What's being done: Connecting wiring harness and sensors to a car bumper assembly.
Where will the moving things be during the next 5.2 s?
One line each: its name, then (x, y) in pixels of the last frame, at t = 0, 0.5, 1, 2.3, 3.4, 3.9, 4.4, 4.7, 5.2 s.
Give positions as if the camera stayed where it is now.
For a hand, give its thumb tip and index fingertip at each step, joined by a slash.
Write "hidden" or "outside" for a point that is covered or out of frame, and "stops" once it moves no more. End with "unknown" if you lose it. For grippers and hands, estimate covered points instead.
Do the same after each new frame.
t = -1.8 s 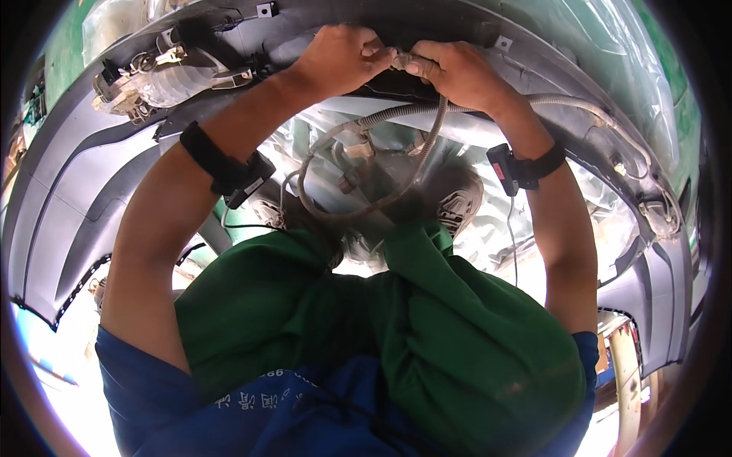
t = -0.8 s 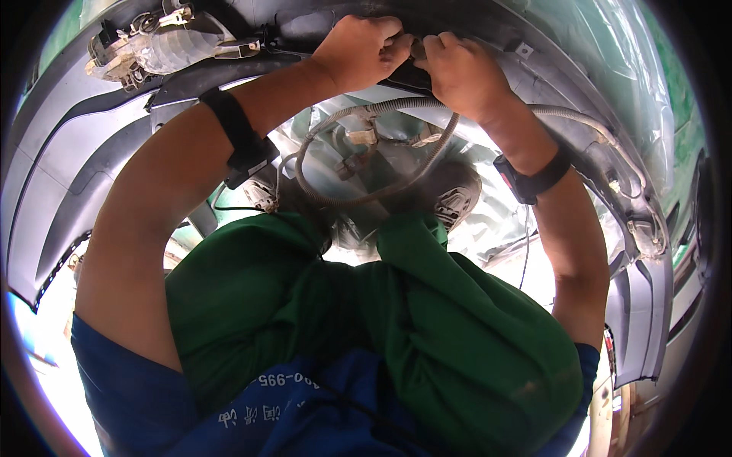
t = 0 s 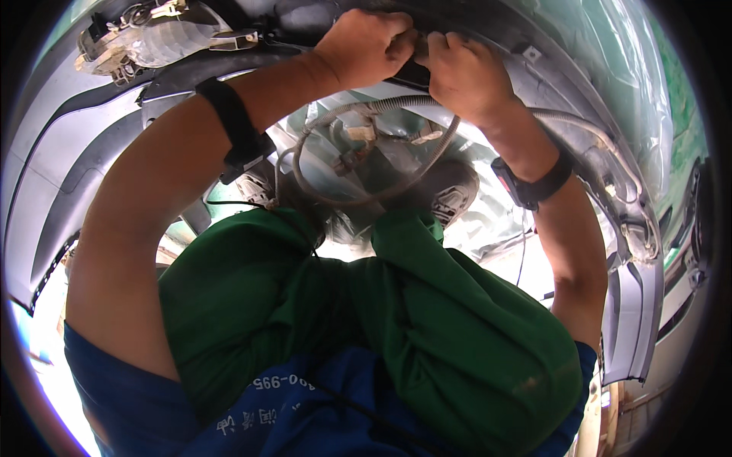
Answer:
grey corrugated wiring harness: (368, 107) (367, 104) (371, 101) (182, 164) (267, 25) (283, 22) (288, 23) (294, 18) (306, 2)
left hand: (411, 34)/(396, 35) (414, 50)/(405, 33) (399, 45)/(404, 24) (49, 232)/(42, 206) (131, 126)/(130, 102) (134, 127)/(132, 107) (124, 112)/(144, 115) (127, 100)/(149, 105) (141, 106)/(151, 99)
right hand: (442, 73)/(442, 60) (474, 98)/(471, 87) (506, 102)/(462, 86) (307, 149)/(294, 116) (395, 28)/(395, 3) (434, 22)/(449, 12) (454, 26)/(468, 10) (454, 25)/(468, 12) (440, 13)/(456, 2)

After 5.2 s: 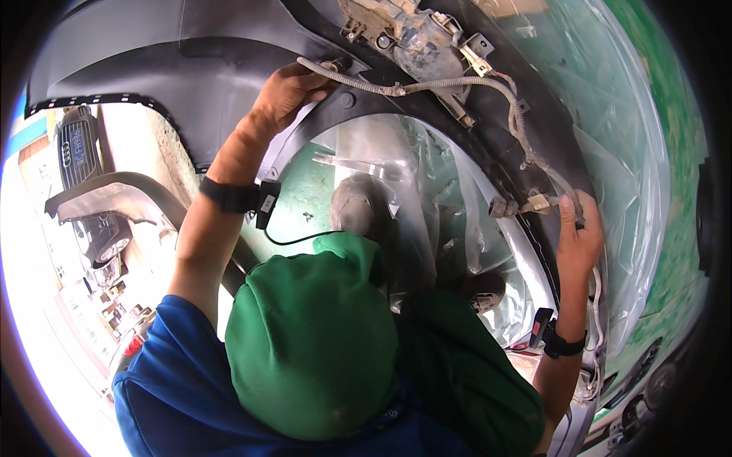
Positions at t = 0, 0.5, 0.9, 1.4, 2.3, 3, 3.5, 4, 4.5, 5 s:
grey corrugated wiring harness: (524, 143) (524, 157) (550, 175) (567, 167) (542, 172) (538, 175) (535, 175) (531, 172) (530, 172) (520, 168)
left hand: (322, 66)/(329, 68) (318, 98)/(310, 104) (495, 207)/(507, 193) (542, 201)/(536, 206) (497, 223)/(495, 223) (512, 207)/(495, 189) (505, 206)/(493, 185) (502, 202)/(493, 184) (527, 191)/(526, 178) (430, 132)/(446, 141)
right hand: (567, 198)/(573, 193) (559, 195)/(569, 192) (571, 212)/(578, 207) (532, 218)/(538, 203) (539, 222)/(546, 199) (543, 219)/(548, 196) (545, 217)/(548, 195) (542, 212)/(547, 199) (539, 208)/(548, 198) (538, 200)/(532, 208)

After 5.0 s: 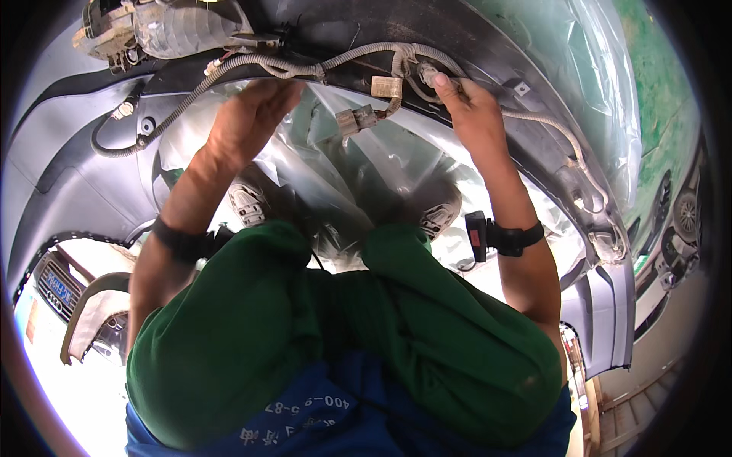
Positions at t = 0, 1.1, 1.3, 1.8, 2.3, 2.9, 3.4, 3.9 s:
grey corrugated wiring harness: (398, 49) (412, 43) (412, 39) (417, 50) (409, 55) stops
left hand: (268, 74)/(293, 71) (261, 59)/(273, 68) (260, 55)/(274, 40) (317, 11)/(337, 5) (354, 11)/(372, 7) (350, 12)/(367, 8) (340, 20)/(358, 15) (344, 23)/(362, 18)
right hand: (436, 74)/(443, 87) (446, 76)/(454, 92) (445, 71)/(453, 89) (447, 84)/(454, 101) (434, 84)/(451, 107) (431, 85)/(468, 117) (432, 89)/(476, 108) (431, 95)/(473, 96)

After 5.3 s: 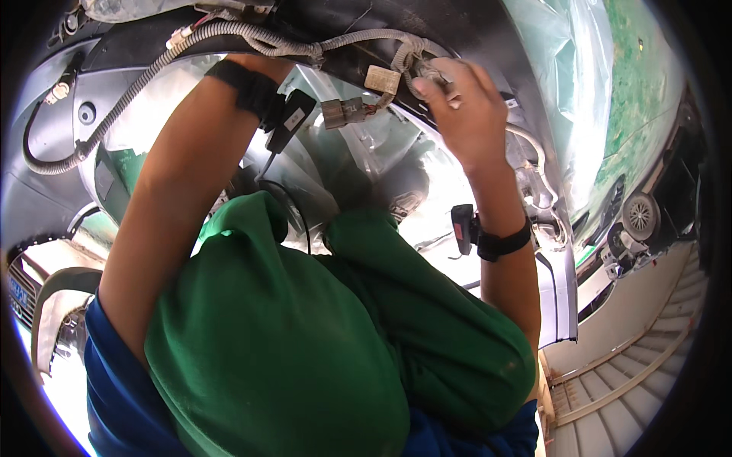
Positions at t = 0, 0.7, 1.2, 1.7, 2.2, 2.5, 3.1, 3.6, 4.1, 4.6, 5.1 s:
grey corrugated wiring harness: (406, 41) (420, 50) (392, 48) (318, 52) (249, 27) (287, 18) (260, 24) (280, 7) (282, 7) (277, 3) outside
left hand: outside outside outside (214, 16)/(240, 10) (231, 56)/(260, 48) (200, 78)/(249, 53) outside (169, 10)/(198, 6) (160, 25)/(188, 22) unknown
right hand: (420, 90)/(436, 67) (449, 105)/(463, 90) (436, 103)/(442, 82) (409, 87)/(416, 64) (271, 57)/(284, 26) (319, 4)/outside outside outside outside outside outside

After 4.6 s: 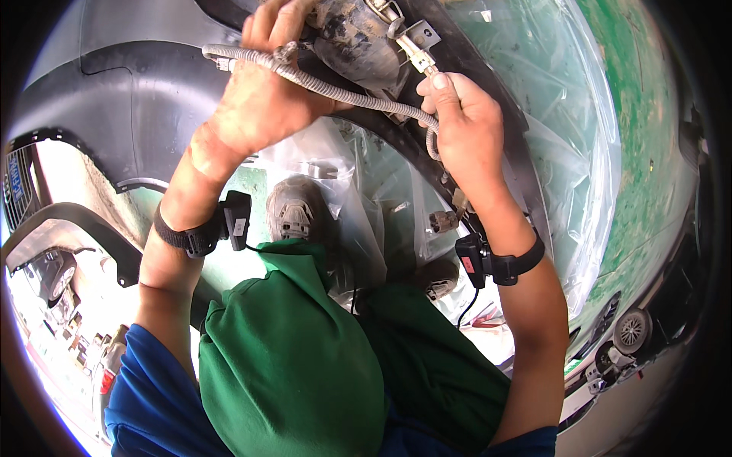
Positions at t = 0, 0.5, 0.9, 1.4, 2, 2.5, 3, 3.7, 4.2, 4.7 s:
grey corrugated wiring harness: (426, 119) (428, 109) (435, 117) (426, 104) (429, 93) (421, 97) (419, 96) (415, 96) (418, 104) (415, 104)
left hand: (344, 49)/outside (364, 6)/outside outside outside outside (329, 3)/outside (327, 4)/outside (337, 3)/outside (336, 25)/outside (388, 52)/(413, 18)
right hand: (435, 77)/(425, 90) (436, 77)/(426, 96) (454, 87)/(432, 84) (439, 96)/(447, 83) (455, 97)/(449, 74) (437, 97)/(441, 85) (442, 89)/(444, 81) (436, 79)/(437, 77) (427, 88)/(431, 95) (429, 80)/(428, 86)

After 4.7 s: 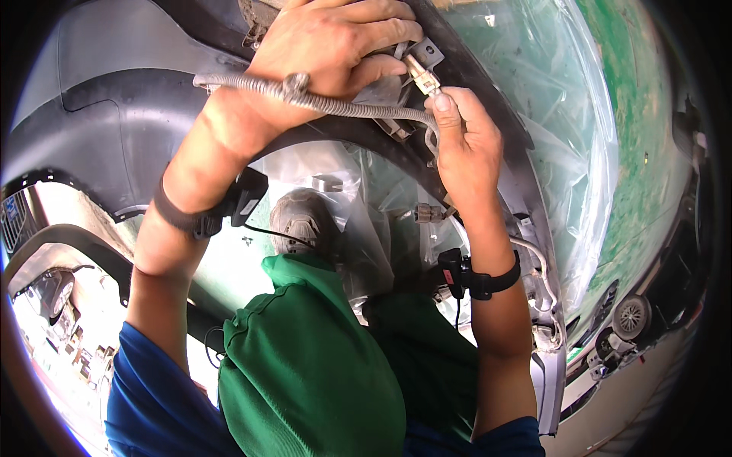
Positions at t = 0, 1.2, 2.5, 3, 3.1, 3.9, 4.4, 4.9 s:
grey corrugated wiring harness: (423, 118) (390, 116) (419, 114) (420, 129) (416, 133) (422, 136) (409, 140) (418, 126)
left hand: (398, 66)/(424, 29) (378, 101)/(397, 26) (225, 99)/(226, 92) (232, 116)/(214, 92) (231, 119)/(214, 97) (233, 114)/(225, 98) (239, 104)/(227, 88) (234, 98)/(225, 89)
right hand: (438, 94)/(436, 98) (417, 123)/(434, 89) (298, 113)/(278, 105) (258, 102)/(238, 97) (259, 107)/(238, 103) (264, 96)/(244, 94) (258, 106)/(237, 103) (266, 101)/(246, 98)

